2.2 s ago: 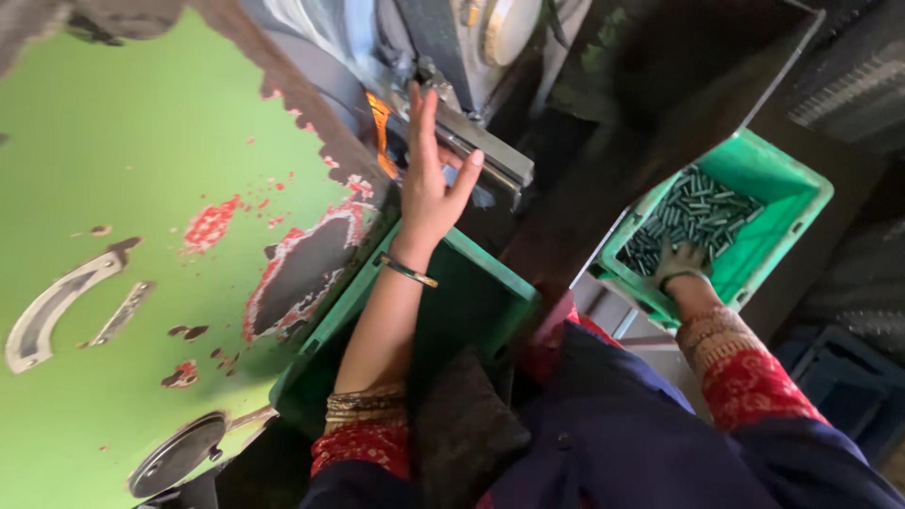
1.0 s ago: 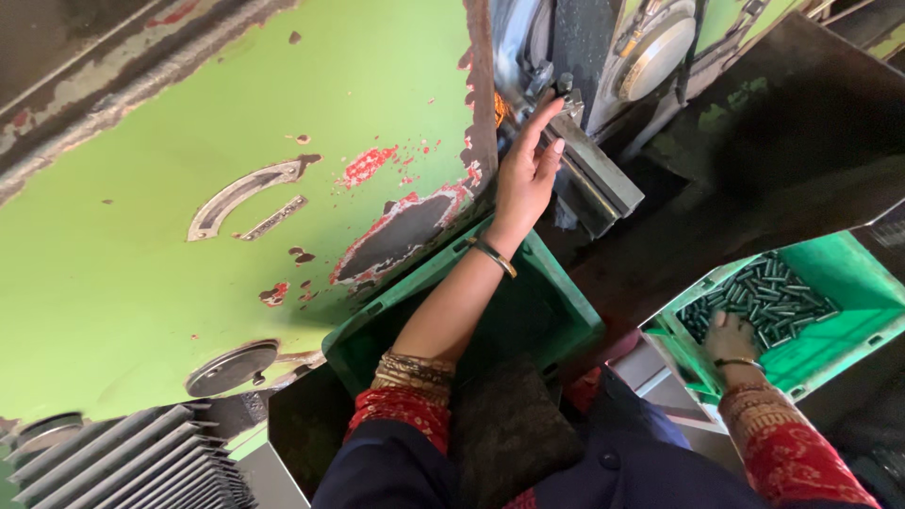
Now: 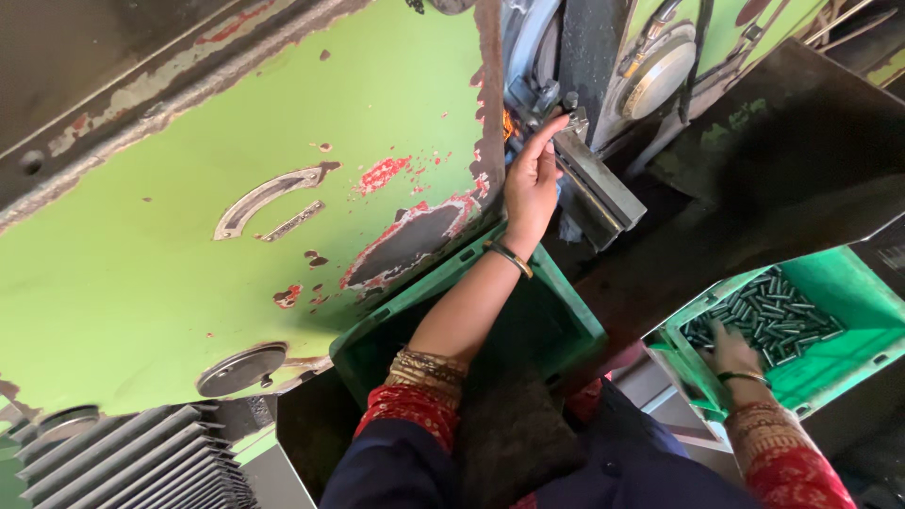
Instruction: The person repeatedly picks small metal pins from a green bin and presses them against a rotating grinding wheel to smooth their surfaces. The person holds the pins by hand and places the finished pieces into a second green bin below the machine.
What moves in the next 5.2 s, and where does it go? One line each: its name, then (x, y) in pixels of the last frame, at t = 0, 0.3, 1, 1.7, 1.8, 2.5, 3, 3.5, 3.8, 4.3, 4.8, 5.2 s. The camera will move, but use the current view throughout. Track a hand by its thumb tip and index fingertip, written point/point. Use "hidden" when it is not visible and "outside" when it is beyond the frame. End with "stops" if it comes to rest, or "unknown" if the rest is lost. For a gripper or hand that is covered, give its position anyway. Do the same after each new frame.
handful of small metal pins: hidden (739, 336) (765, 345) (747, 329) (701, 319) (622, 280) (628, 279) (622, 275) (614, 278) (617, 274) (628, 279) (619, 284)
left hand: (552, 148)/(563, 118) (561, 150)/(564, 119) (586, 172)/(564, 121) (589, 177)/(559, 120) (597, 177)/(557, 116) (608, 206)/(553, 116) (614, 225)/(559, 116) (618, 233)/(565, 119) (620, 240)/(573, 120) (616, 229)/(568, 120) (604, 203)/(557, 121) (615, 222)/(568, 123)
right hand: (688, 347)/(707, 311) (712, 319)/(721, 310) (796, 350)/(785, 331) (779, 315)/(756, 302) (723, 291)/(705, 273) (640, 258)/(626, 250) (639, 255)/(623, 232) (634, 239)/(621, 236) (624, 248)/(617, 237) (634, 240)/(624, 231) (640, 253)/(635, 238) (645, 249)/(628, 253)

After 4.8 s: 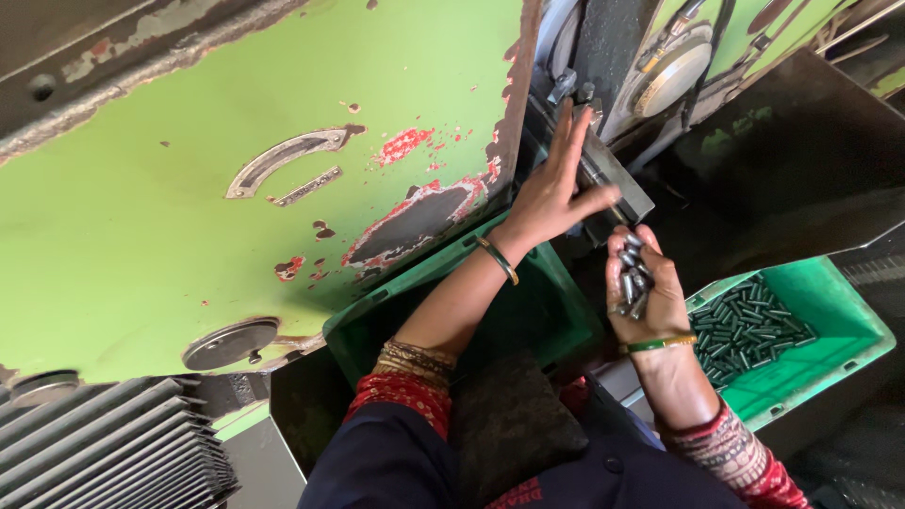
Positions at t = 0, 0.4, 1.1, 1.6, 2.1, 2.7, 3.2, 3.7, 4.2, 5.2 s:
handful of small metal pins: (633, 274) (621, 280) (626, 277) (632, 289) (630, 279) (617, 286) (625, 275) (623, 268) (635, 273) (617, 284)
left hand: (619, 196)/(579, 109) (627, 216)/(589, 112) (625, 230)/(592, 117) (618, 188)/(593, 113) (626, 226)/(590, 114) (626, 223)/(592, 114) (620, 191)/(593, 111) (627, 220)/(594, 112) (615, 186)/(592, 112) (619, 187)/(592, 111)
right hand: (648, 249)/(644, 234) (650, 246)/(633, 249) (640, 242)/(629, 236) (644, 265)/(629, 252) (662, 237)/(636, 246) (632, 266)/(621, 244) (640, 260)/(629, 239) (639, 233)/(633, 234) (651, 240)/(644, 233) (634, 265)/(610, 241)

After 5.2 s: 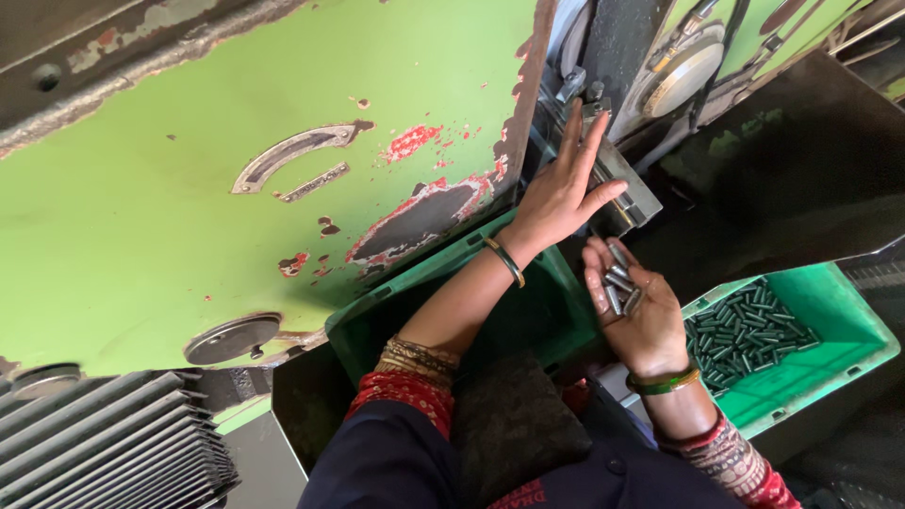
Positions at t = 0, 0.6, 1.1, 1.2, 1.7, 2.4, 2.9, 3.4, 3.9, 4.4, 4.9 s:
handful of small metal pins: (619, 286) (627, 268) (622, 284) (622, 285) (625, 276) (629, 277) (605, 281) (635, 270) (609, 267) (635, 236) (610, 264)
left hand: (624, 188)/(598, 111) (632, 222)/(598, 113) (625, 199)/(601, 118) (625, 194)/(602, 117) (631, 227)/(600, 118) (629, 223)/(599, 116) (626, 203)/(598, 117) (627, 205)/(598, 116) (626, 204)/(598, 116) (632, 218)/(600, 115) (630, 203)/(599, 113)
right hand: (637, 267)/(613, 243) (645, 238)/(640, 234) (640, 265)/(622, 249) (640, 267)/(619, 247) (643, 242)/(637, 243) (650, 234)/(637, 230) (622, 273)/(602, 252) (658, 243)/(644, 236) (634, 256)/(621, 257) (653, 246)/(646, 236) (625, 269)/(608, 249)

